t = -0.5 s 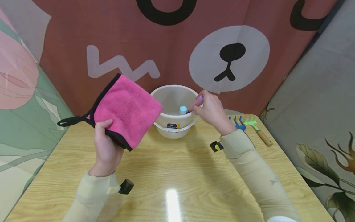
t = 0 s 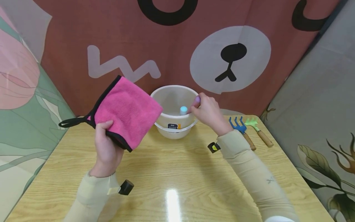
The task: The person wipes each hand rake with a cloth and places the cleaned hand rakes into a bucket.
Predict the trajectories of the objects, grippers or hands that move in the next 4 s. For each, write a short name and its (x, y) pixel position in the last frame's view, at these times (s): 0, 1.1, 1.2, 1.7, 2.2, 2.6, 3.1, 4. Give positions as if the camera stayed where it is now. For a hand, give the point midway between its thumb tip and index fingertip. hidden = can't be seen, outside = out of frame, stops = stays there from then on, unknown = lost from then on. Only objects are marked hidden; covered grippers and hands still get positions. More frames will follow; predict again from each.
left hand: (116, 115) (118, 116) (119, 116) (119, 116) (118, 116) (118, 116) (117, 117) (118, 122)
right hand: (195, 106) (193, 107) (193, 107) (193, 106) (194, 102) (201, 97) (220, 97) (242, 122)

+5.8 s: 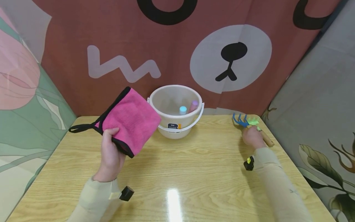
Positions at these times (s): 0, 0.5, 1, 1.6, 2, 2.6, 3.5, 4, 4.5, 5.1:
pink cloth with black trim: (129, 121) (131, 121) (131, 121) (131, 122) (131, 123) (133, 123) (151, 126) (157, 127) (159, 127) (151, 121)
blue hand rake with wooden handle: hidden (246, 123) (244, 117) (239, 108) (232, 102) (215, 100) (180, 113) (170, 121) (168, 126) (167, 129)
left hand: (122, 124) (122, 123) (123, 124) (123, 123) (123, 122) (125, 121) (140, 122) (158, 129) (161, 130) (147, 122)

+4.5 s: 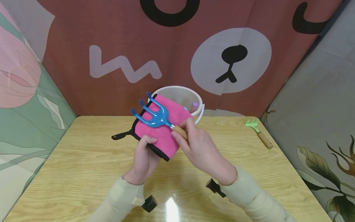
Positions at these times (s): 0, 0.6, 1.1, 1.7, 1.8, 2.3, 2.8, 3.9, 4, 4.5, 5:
pink cloth with black trim: (160, 128) (152, 121) (144, 118) (129, 110) (129, 109) (134, 111) (148, 118) (162, 128) (163, 128) (157, 123) (148, 117)
blue hand rake with wooden handle: (171, 126) (170, 129) (169, 130) (171, 136) (171, 136) (170, 134) (170, 131) (172, 127) (172, 127) (170, 128) (169, 129)
left hand: (162, 131) (148, 122) (139, 121) (126, 114) (126, 114) (130, 113) (143, 118) (161, 136) (161, 136) (150, 124) (141, 123)
right hand: (177, 133) (175, 136) (176, 139) (178, 144) (178, 144) (177, 144) (176, 140) (177, 136) (177, 136) (174, 136) (174, 138)

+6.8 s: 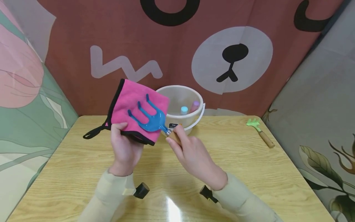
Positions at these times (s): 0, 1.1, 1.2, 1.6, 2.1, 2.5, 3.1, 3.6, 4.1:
pink cloth with black trim: (138, 112) (160, 129) (161, 128) (152, 123) (135, 113) (120, 106) (151, 112) (148, 112) (155, 115)
blue hand rake with wooden handle: (167, 131) (168, 123) (168, 124) (170, 122) (171, 123) (170, 126) (169, 129) (170, 129) (174, 127)
left hand: (133, 117) (158, 133) (158, 133) (147, 130) (131, 124) (122, 118) (153, 114) (159, 119) (168, 124)
right hand: (172, 140) (171, 132) (171, 132) (173, 130) (173, 130) (174, 133) (174, 136) (174, 135) (177, 131)

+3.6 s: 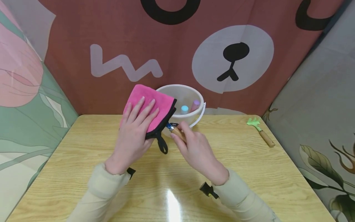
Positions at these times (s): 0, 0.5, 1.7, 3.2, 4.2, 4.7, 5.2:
pink cloth with black trim: (149, 111) (155, 115) (159, 118) (142, 108) (152, 111) (154, 114) (156, 111)
blue hand rake with wooden handle: (171, 128) (175, 127) (179, 131) (176, 126) stops
left hand: (159, 119) (169, 123) (162, 124) (145, 110) (158, 123) (158, 122) (158, 117)
right hand: (175, 135) (177, 131) (176, 131) (179, 133) (179, 132) (181, 130) (181, 133)

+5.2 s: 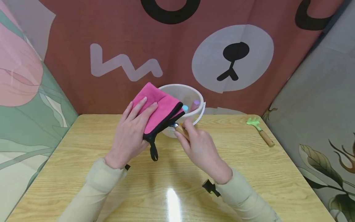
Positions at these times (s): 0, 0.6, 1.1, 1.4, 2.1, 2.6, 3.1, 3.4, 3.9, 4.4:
pink cloth with black trim: (156, 110) (161, 113) (168, 117) (166, 115) (167, 116) (171, 118) (172, 122) (166, 126) (111, 106) (119, 108)
blue hand rake with wooden handle: (175, 125) (181, 124) (188, 126) (183, 127) (181, 129) (185, 130) (168, 99) (168, 101) (182, 122) (181, 122)
left hand: (158, 116) (163, 122) (171, 125) (167, 120) (167, 121) (172, 126) (173, 128) (160, 126) (105, 108) (107, 104)
right hand: (181, 133) (184, 128) (188, 125) (182, 127) (180, 129) (183, 127) stops

